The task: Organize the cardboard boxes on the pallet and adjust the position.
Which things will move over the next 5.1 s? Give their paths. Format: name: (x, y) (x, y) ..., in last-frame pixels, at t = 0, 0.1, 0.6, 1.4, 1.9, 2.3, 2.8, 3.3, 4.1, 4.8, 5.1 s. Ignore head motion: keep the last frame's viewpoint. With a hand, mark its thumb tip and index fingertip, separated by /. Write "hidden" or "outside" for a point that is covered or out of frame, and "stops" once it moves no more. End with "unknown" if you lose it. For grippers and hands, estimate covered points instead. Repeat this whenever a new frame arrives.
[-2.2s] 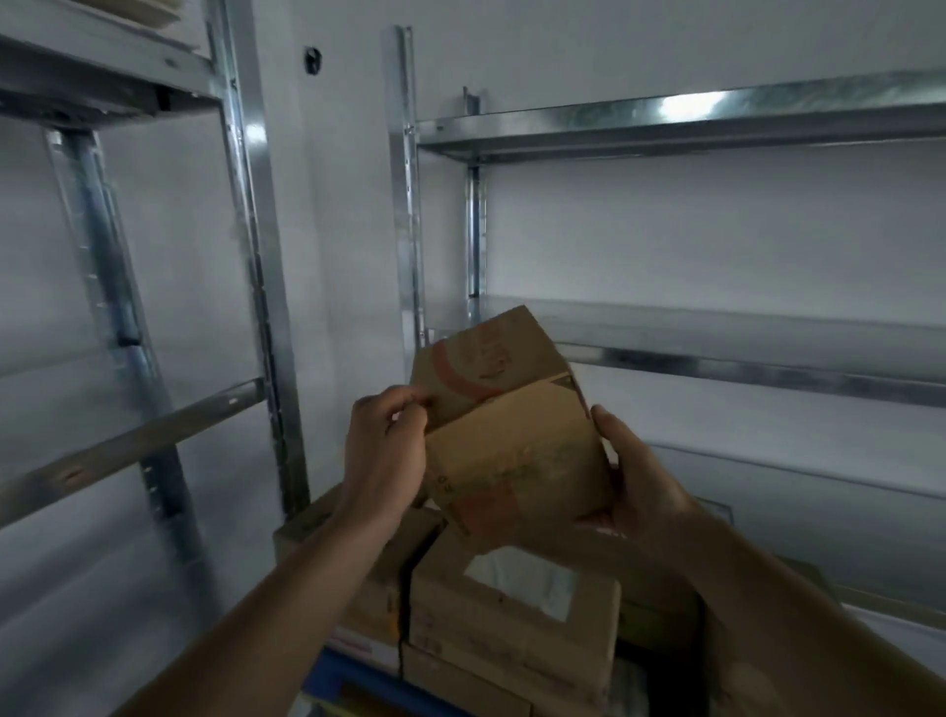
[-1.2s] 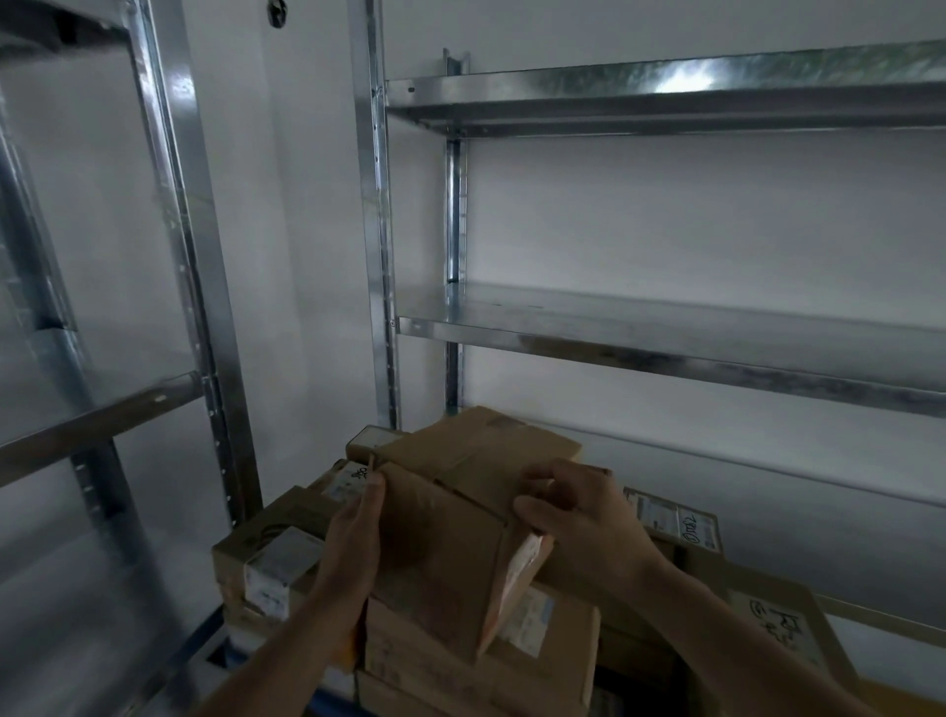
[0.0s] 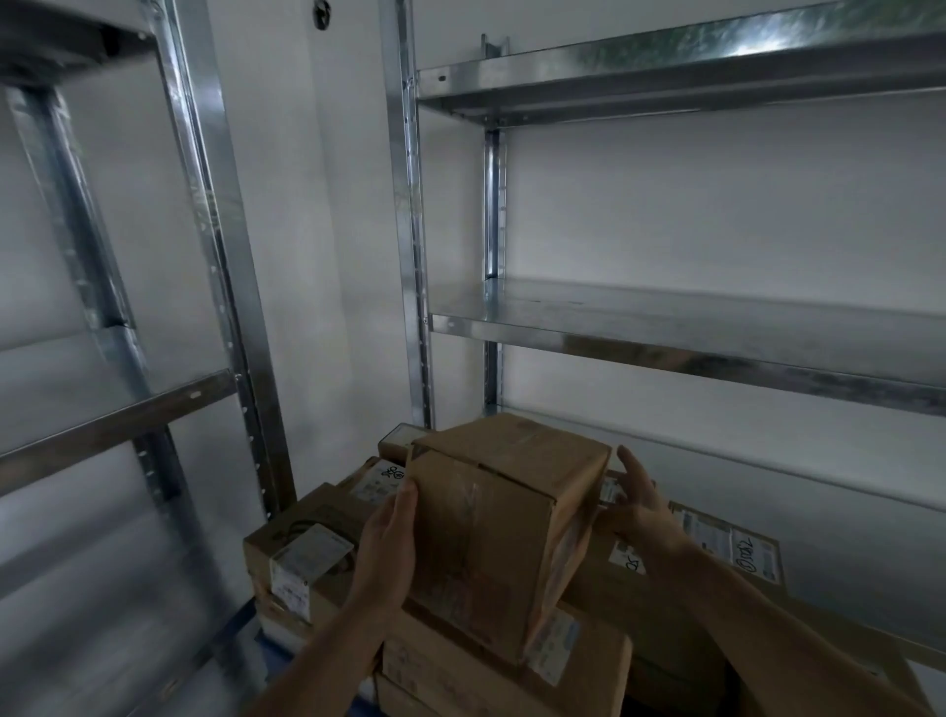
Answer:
red-striped cardboard box: (503, 525) (506, 527) (522, 462) (446, 392) (415, 397) (414, 407) (398, 418) (389, 423) (382, 422) (321, 459) (311, 474)
left hand: (410, 477)/(441, 486) (412, 475)/(444, 484) (415, 415)/(433, 434) (374, 319)/(391, 352) (346, 340)/(371, 363) (352, 360)/(376, 377) (333, 370)/(364, 389) (320, 377)/(353, 393) (309, 374)/(341, 387) (227, 389)/(268, 409) (220, 404)/(266, 425)
right hand: (590, 524)/(606, 448) (583, 528)/(589, 452) (578, 430)/(607, 411) (498, 360)/(508, 348) (446, 374)/(464, 364) (448, 388)/(463, 377) (432, 401)/(459, 387) (431, 408)/(454, 390) (425, 405)/(446, 388) (351, 415)/(397, 397) (341, 439)/(381, 424)

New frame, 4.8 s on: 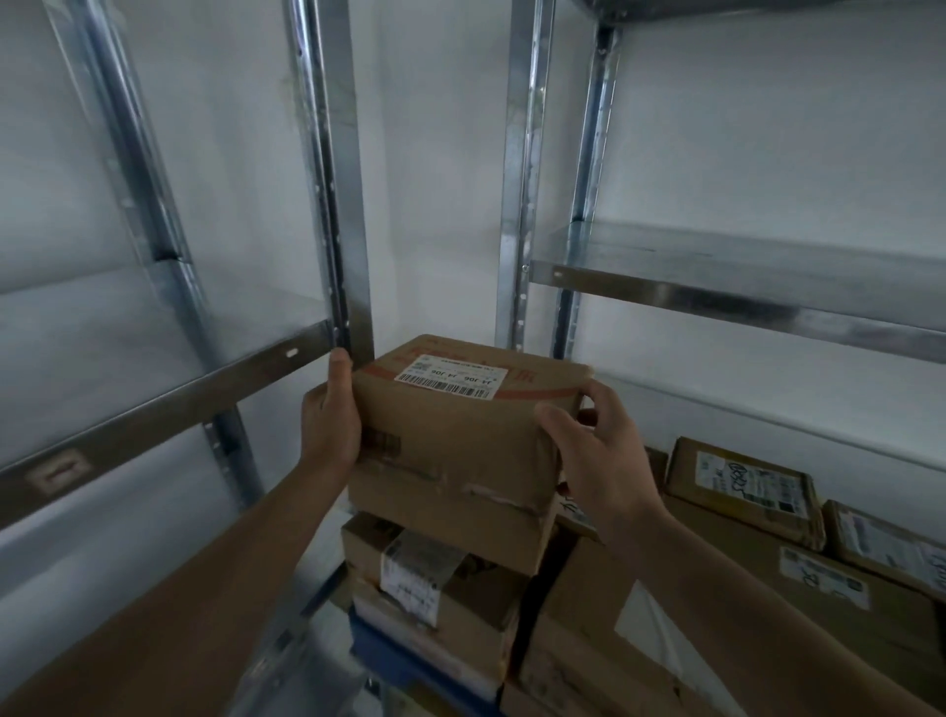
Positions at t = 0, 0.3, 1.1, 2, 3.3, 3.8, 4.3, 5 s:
red-striped cardboard box: (463, 444) (451, 461) (441, 464) (460, 459) stops
long cardboard box with pale label: (628, 636) (628, 636) (628, 636) (628, 636) (628, 636) (628, 636) (598, 622) (646, 655)
left hand: (338, 348)/(384, 375) (329, 366)/(380, 394) (327, 394)/(370, 401) (370, 570)/(364, 555) (441, 637)/(409, 619) outside/(547, 714) outside/(631, 714) outside/(661, 707)
right hand: (532, 398)/(557, 370) (512, 427)/(537, 403) (500, 458)/(557, 409) (563, 509)/(545, 503) (664, 531)/(637, 498) (818, 696)/(778, 618) outside/(782, 647) outside/(776, 633)

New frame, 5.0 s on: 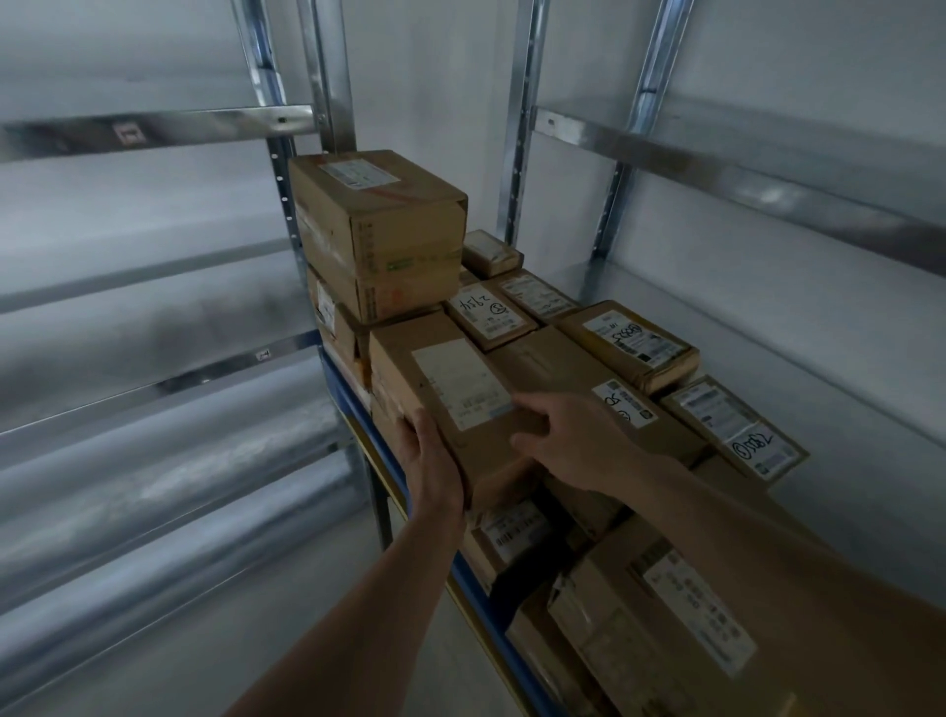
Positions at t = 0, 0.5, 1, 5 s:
left hand: (418, 403)/(412, 394) (418, 417)/(413, 406) (445, 471)/(428, 450) outside
right hand: (510, 432)/(514, 385) (524, 432)/(528, 382) (682, 454)/(680, 411) outside

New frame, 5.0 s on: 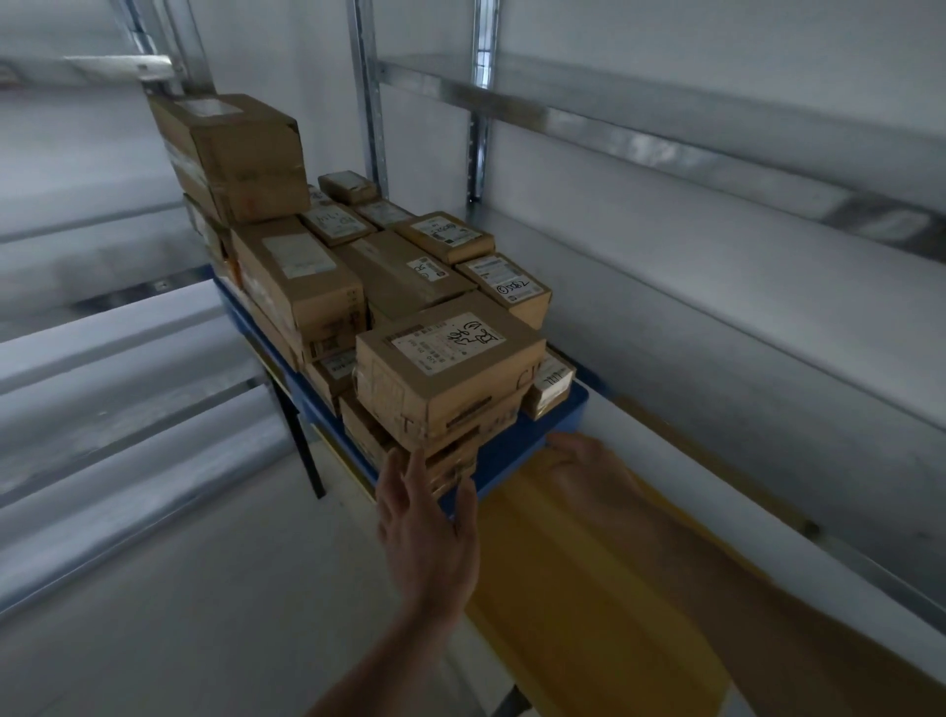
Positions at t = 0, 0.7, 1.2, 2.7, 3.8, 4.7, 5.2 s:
small taped box with handwritten label: (548, 381) (548, 381) (548, 381) (548, 381) (548, 381) (559, 363) (572, 362)
left hand: (464, 477)/(415, 439) (531, 464)/(486, 425) (526, 440)/(471, 427) (547, 452)/(491, 431) (534, 473)/(502, 446) (583, 421)/(533, 397) (589, 419)/(552, 399)
right hand: (544, 469)/(537, 433) (549, 443)/(528, 421) (532, 431)/(511, 415) (550, 453)/(522, 409) (562, 452)/(538, 420) (582, 397)/(571, 382) (592, 404)/(581, 385)

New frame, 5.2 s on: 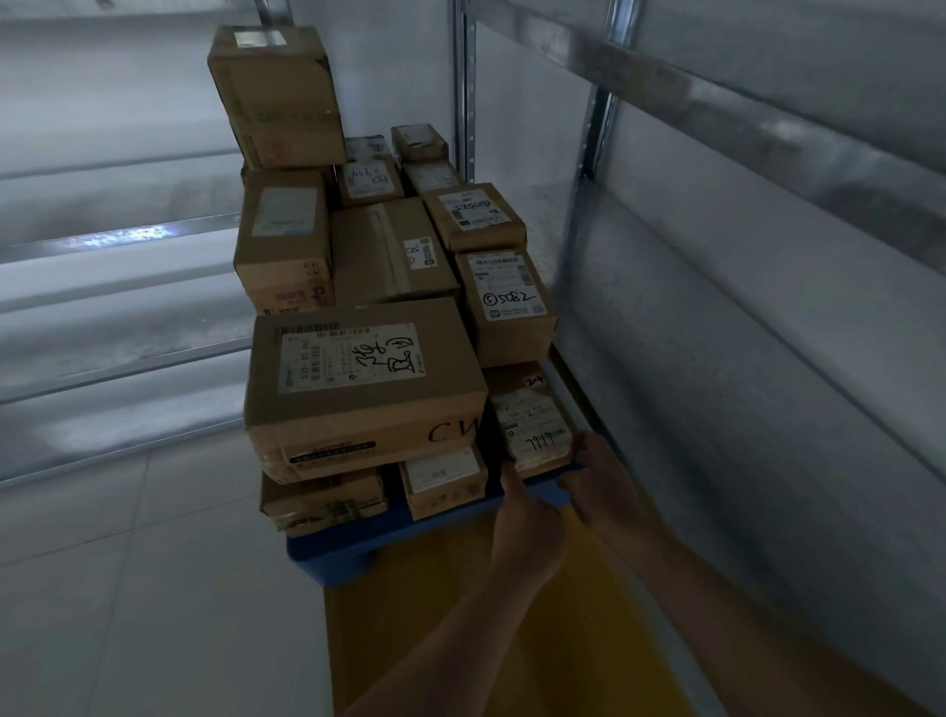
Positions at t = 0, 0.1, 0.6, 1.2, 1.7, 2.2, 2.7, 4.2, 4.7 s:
small taped box with handwritten label: (532, 423) (533, 423) (534, 428) (455, 534) (455, 534) (455, 534) (455, 534) hidden hidden
left hand: (547, 503)/(517, 457) (547, 506)/(509, 459) (539, 503)/(508, 448) (306, 449)/(260, 396) (174, 430)/(249, 419) (171, 460)/(207, 453) (178, 451)/(226, 430) outside outside
right hand: (564, 483)/(560, 452) (566, 484)/(561, 450) (573, 453)/(592, 416) (480, 376)/(457, 391) (448, 370)/(420, 379) (433, 391)/(407, 376) (434, 393)/(407, 380) (237, 346)/(345, 295) (156, 246)/(223, 214)

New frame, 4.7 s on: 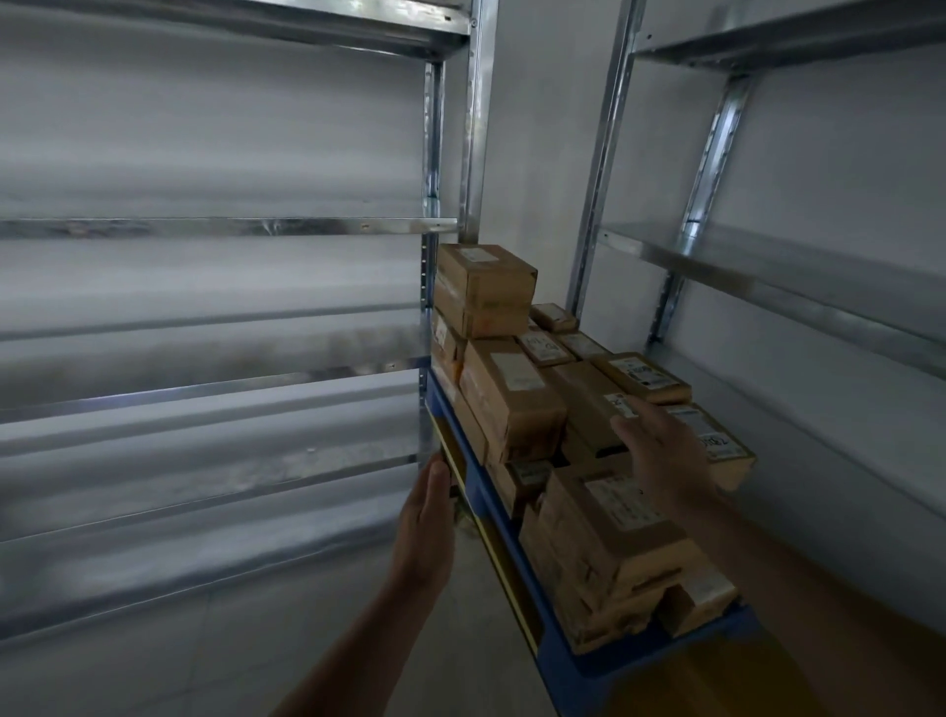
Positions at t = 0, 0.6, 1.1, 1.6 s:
left hand: (450, 468)/(469, 461) (493, 375)/(502, 386) (508, 371)/(512, 388) (507, 367)/(514, 384)
right hand: (613, 411)/(619, 389) (553, 366)/(558, 363) (540, 363)/(533, 369) (536, 361)/(529, 370)

